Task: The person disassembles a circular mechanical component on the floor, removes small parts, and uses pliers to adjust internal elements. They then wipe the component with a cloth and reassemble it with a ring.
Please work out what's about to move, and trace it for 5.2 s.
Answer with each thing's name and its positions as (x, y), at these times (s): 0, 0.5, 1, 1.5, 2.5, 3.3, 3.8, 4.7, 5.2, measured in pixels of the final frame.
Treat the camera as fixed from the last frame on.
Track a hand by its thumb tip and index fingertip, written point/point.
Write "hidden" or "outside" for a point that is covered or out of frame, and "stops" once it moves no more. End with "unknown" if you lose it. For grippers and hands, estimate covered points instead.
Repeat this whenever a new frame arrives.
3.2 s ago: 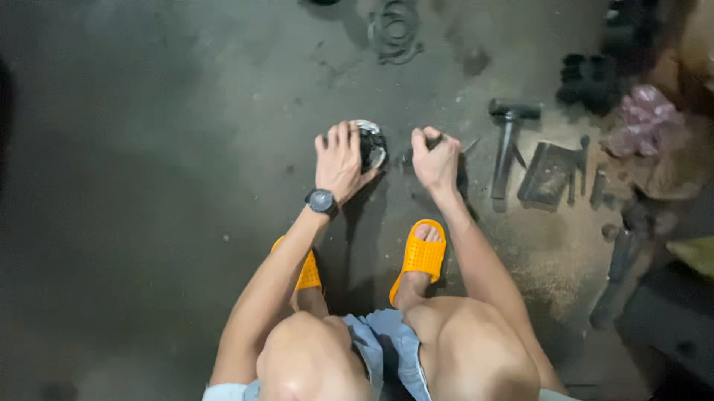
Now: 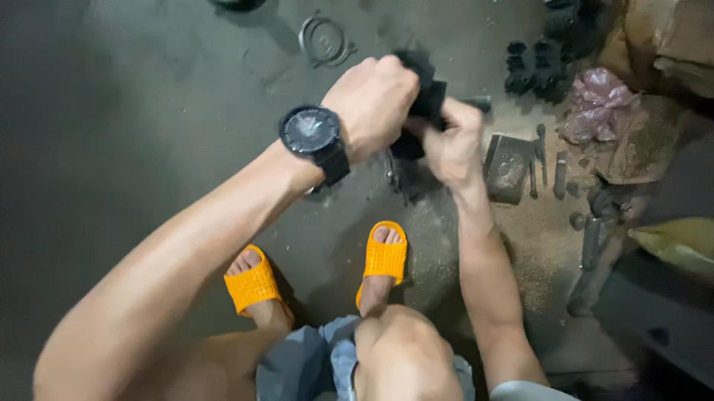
black cloth: (419, 98) (368, 156) (363, 197) (322, 231) (318, 216) (356, 192) (327, 227) (323, 206) (334, 220)
flat dark metal ring plate: hidden hidden (298, 214) (295, 231) (292, 216) (313, 217) (300, 212) (301, 198) (315, 214)
left hand: (387, 114)/(387, 111) (349, 175)/(354, 174) (284, 209)/(287, 200) (277, 226)/(282, 220) (272, 201)/(284, 217) (293, 210)/(299, 225) (282, 204)/(291, 217) (299, 214)/(306, 210) (311, 218)/(315, 218)
right hand: (413, 113)/(421, 117) (354, 147)/(369, 155) (366, 184)/(361, 203) (311, 228)/(314, 220) (313, 201)/(318, 225) (357, 173)/(348, 187) (308, 215)/(316, 222) (303, 188)/(310, 184) (328, 197)/(330, 207)

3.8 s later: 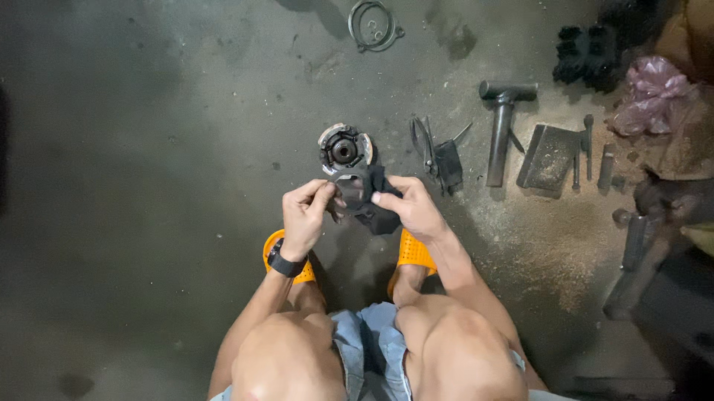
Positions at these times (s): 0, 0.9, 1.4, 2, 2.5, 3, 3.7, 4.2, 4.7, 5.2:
black cloth: (377, 206) (371, 186) (380, 201) (370, 185) (378, 198) (371, 193) (387, 204) (411, 215) (408, 204) (425, 175)
flat dark metal ring plate: (350, 190) (350, 178) (362, 194) (350, 186) (334, 163) (337, 167) (341, 158) (350, 149) stops
left hand: (331, 183)/(340, 196) (349, 193)/(356, 189) (361, 197)/(363, 197) (344, 193)/(349, 190) (312, 172)/(321, 172) (318, 170)/(326, 167) (321, 164)/(324, 170) (306, 128)/(294, 127) (349, 21)/(338, 7) (378, 27)/(381, 17)
right hand: (358, 193)/(366, 200) (352, 167)/(359, 164) (376, 178)/(377, 188) (355, 171)/(372, 183) (397, 161)/(388, 139) (360, 170)/(358, 180) (403, 193)/(400, 192) (399, 206)/(399, 197) (425, 191)/(427, 189) (448, 165)/(453, 158)

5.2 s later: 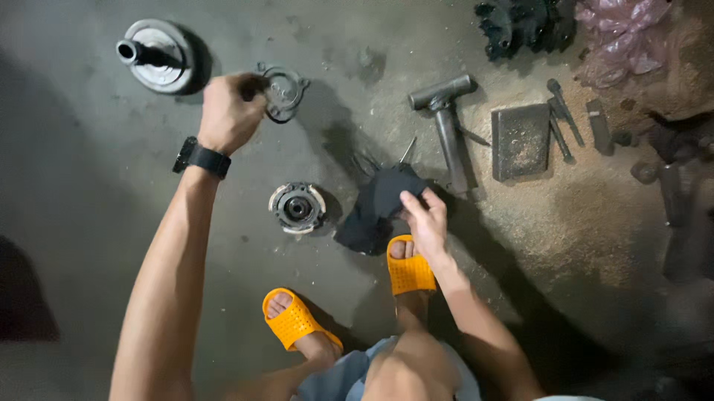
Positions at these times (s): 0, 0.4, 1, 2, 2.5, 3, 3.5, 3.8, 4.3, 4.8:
black cloth: (377, 209) (355, 231) (334, 247) (356, 266) (341, 252) (352, 243) (356, 246) (363, 241) (364, 232) (347, 252)
thin three-eared metal ring: (278, 91) (296, 150) (323, 239) (340, 274) (321, 261) (296, 207) stops
thin three-eared metal ring: (284, 97) (284, 97) (284, 97) (284, 97) (284, 97) (284, 97) (284, 97) (278, 87) (301, 188) (329, 257)
left hand: (266, 97)/(268, 85) (336, 221)/(335, 228) (303, 243)/(310, 241) (335, 284)/(335, 281) (307, 267)/(308, 271) (284, 214)/(279, 214) (252, 110)/(244, 110) (255, 88)/(245, 86) (283, 183)/(293, 189) (315, 248)/(322, 255)
right hand: (396, 192)/(402, 182) (357, 240)/(359, 222) (336, 240)/(339, 242) (350, 271)/(369, 274) (350, 259)/(353, 252) (357, 262)/(357, 247) (370, 264)/(371, 262) (382, 251)/(382, 251) (382, 230)/(385, 227) (347, 247)/(371, 260)

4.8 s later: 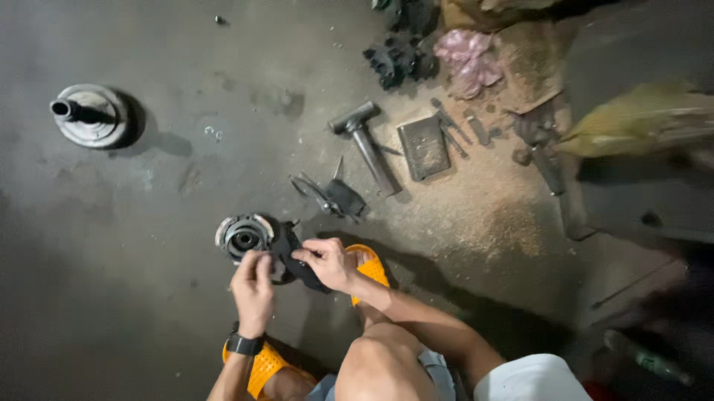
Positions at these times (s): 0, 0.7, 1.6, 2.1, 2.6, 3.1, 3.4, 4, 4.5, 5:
black cloth: (297, 256) (270, 248) (287, 251) (291, 246) (480, 91) hidden hidden hidden hidden hidden
thin three-eared metal ring: (281, 265) (271, 272) (276, 266) (280, 253) (257, 263) (271, 274) (180, 250) (171, 244) stops
left hand: (266, 258)/(273, 264) (255, 278)/(258, 274) (283, 277)/(269, 265) (267, 264)/(271, 260) (251, 282)/(253, 295) (254, 289)/(255, 286) (165, 271)/(167, 267) (227, 270)/(221, 264) (217, 260)/(209, 254) (214, 265)/(210, 259)
right hand: (295, 251)/(320, 259) (269, 251)/(272, 251) (286, 236)/(304, 254) (294, 243)/(300, 249) (577, 77)/(587, 60) outside (295, 212)/(291, 211) (251, 239)/(252, 231) (247, 229)/(244, 214) (246, 234)/(248, 223)

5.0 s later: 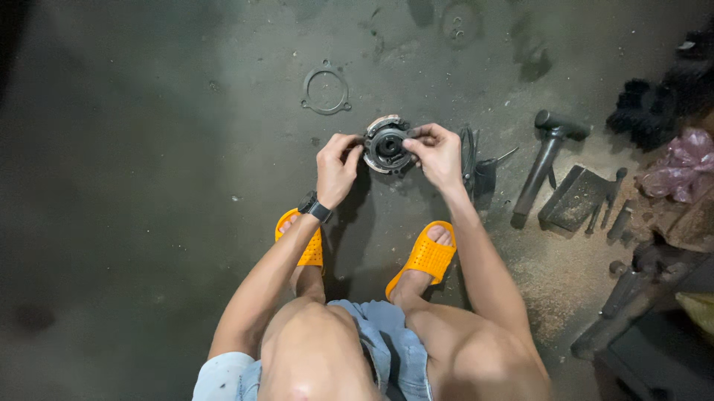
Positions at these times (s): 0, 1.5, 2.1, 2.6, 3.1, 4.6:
metal pliers: (469, 156) (476, 150) (465, 172) (450, 177) (451, 150) (429, 202)
left hand: (359, 145)/(363, 138) (379, 142)/(366, 135) (377, 143)/(364, 136) (377, 146)/(361, 140) (380, 148)/(364, 140) (388, 164)/(386, 126)
right hand: (406, 144)/(412, 135) (477, 162)/(483, 164) (449, 161)/(447, 161) (453, 165)/(439, 155) (442, 144)/(439, 145) (428, 201)/(417, 184)

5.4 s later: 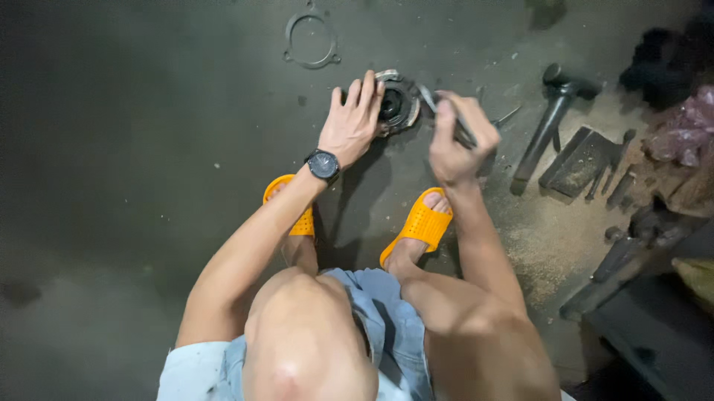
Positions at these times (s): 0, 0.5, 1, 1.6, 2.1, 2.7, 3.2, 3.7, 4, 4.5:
thin three-eared metal ring: (310, 39) (310, 39) (313, 37) (330, 71) (386, 115) (390, 103) stops
metal pliers: (448, 117) (423, 109) (456, 108) (463, 128) (484, 132) (484, 132) (498, 126) (507, 145) (453, 149) (411, 131)
left hand: (380, 119)/(380, 81) (382, 119)/(382, 82) (283, 48)/(280, 43) (317, 72)/(315, 65) (371, 128)/(366, 128) (371, 105)/(359, 101) outside outside (380, 28)/(380, 26) (377, 132)/(374, 123)
right hand: (447, 102)/(437, 98) (422, 93)/(411, 91) (450, 114)/(463, 95) (443, 135)/(452, 122) (409, 119)/(411, 116) (420, 106)/(429, 101) (463, 165)/(469, 152) (462, 165)/(456, 168) (424, 168)/(415, 160) (380, 142)/(378, 150)

